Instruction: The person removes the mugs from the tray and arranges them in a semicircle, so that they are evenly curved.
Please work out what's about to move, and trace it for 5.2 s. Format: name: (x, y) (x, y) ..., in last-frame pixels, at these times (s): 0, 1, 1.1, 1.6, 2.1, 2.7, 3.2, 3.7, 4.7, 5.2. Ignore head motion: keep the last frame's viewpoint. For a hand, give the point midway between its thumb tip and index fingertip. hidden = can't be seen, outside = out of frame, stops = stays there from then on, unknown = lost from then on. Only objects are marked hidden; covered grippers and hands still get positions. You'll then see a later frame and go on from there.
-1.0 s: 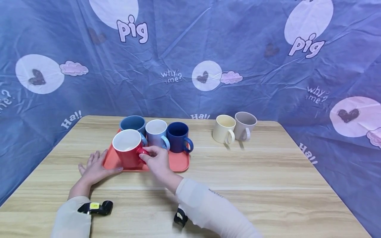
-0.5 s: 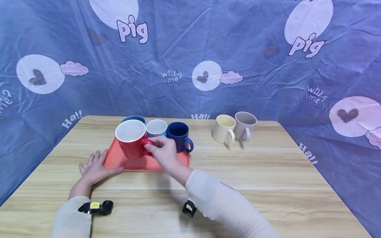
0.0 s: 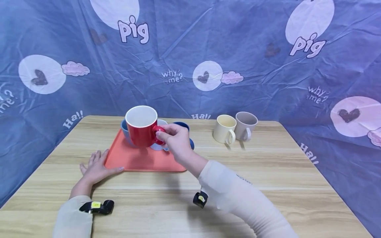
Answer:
red mug with white interior: (142, 127) (207, 101) (212, 100) (236, 98) (259, 103) (275, 111) (279, 119) (278, 125) (266, 131) (265, 132)
right hand: (159, 130) (223, 106) (229, 105) (254, 103) (275, 107) (291, 116) (296, 125) (293, 131) (279, 135) (276, 137)

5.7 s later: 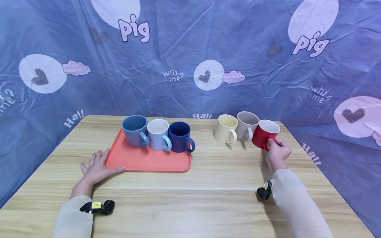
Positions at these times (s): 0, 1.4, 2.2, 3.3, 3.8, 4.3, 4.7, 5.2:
right hand: (276, 139) (278, 138) (277, 116) (221, 122) (203, 132) (194, 140) (191, 141) (191, 140)

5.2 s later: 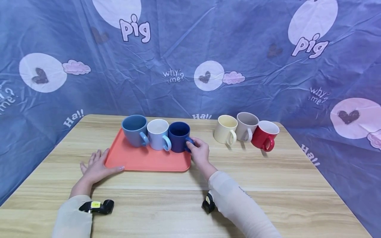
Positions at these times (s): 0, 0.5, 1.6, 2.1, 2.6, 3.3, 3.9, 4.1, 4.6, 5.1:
navy blue mug: (179, 137) (179, 136) (190, 130) (201, 131) (208, 134) (213, 138) stops
right hand: (191, 140) (191, 140) (203, 135) (215, 135) (222, 140) (227, 143) stops

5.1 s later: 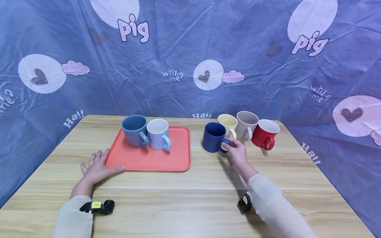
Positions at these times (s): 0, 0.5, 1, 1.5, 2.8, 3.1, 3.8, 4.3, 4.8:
light blue mug with white interior: (158, 134) (158, 134) (158, 134) (158, 134) (158, 134) (158, 134) (162, 139) (164, 142) (163, 143)
right hand: (227, 142) (229, 134) (222, 124) (209, 123) (172, 138) (169, 140) (173, 143) (175, 146) (174, 147)

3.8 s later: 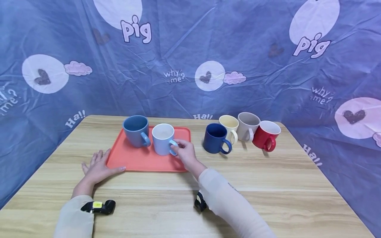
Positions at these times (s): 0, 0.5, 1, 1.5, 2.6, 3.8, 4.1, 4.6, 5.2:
light blue mug with white interior: (163, 139) (165, 142) (164, 143) (162, 141) (197, 110) (269, 100) (286, 105) (304, 117) (307, 131)
right hand: (174, 144) (176, 146) (176, 148) (176, 145) (212, 114) (285, 104) (302, 110) (322, 123) (323, 139)

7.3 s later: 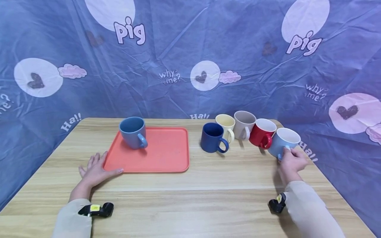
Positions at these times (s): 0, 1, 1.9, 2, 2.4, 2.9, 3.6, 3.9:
right hand: (293, 149) (291, 148) (294, 145) (295, 145) (303, 138) (297, 119) (258, 105) (242, 103)

